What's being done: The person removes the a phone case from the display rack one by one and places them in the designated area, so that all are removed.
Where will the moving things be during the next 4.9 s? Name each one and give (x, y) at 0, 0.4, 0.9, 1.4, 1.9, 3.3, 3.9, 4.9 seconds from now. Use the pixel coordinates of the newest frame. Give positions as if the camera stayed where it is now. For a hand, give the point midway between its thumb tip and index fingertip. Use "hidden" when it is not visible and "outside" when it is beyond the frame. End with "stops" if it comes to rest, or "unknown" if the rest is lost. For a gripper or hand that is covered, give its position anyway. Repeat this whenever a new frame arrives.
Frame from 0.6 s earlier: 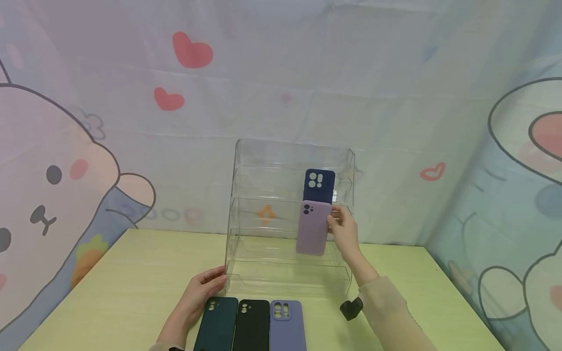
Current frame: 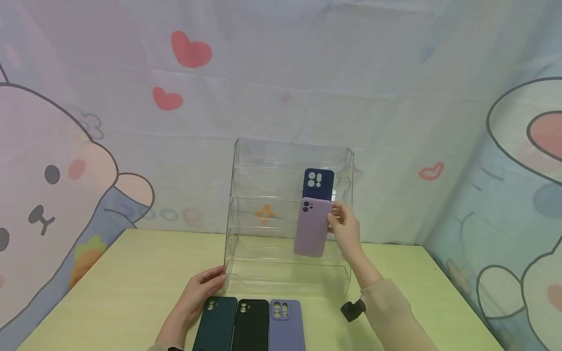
light pink-lilac phone case: (313, 227) (311, 239) (311, 252) (314, 269) (320, 285) (324, 328) stops
right hand: (324, 207) (321, 215) (323, 226) (323, 240) (327, 254) (327, 295) (326, 299) (326, 305)

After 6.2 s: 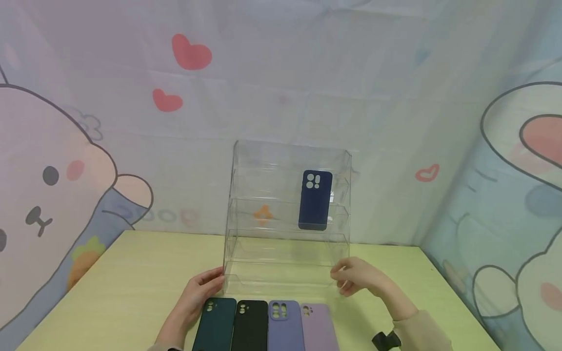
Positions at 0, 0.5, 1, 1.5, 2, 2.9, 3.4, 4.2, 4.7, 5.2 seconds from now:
right hand: (326, 268) (326, 231) (332, 199) (329, 186) (325, 183) (326, 181) (327, 183) (326, 185) (327, 179) (327, 187)

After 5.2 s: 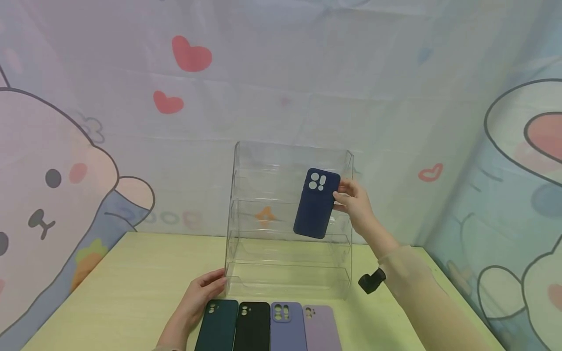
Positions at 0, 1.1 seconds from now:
navy blue phone case: (317, 204) (323, 250)
right hand: (329, 188) (331, 225)

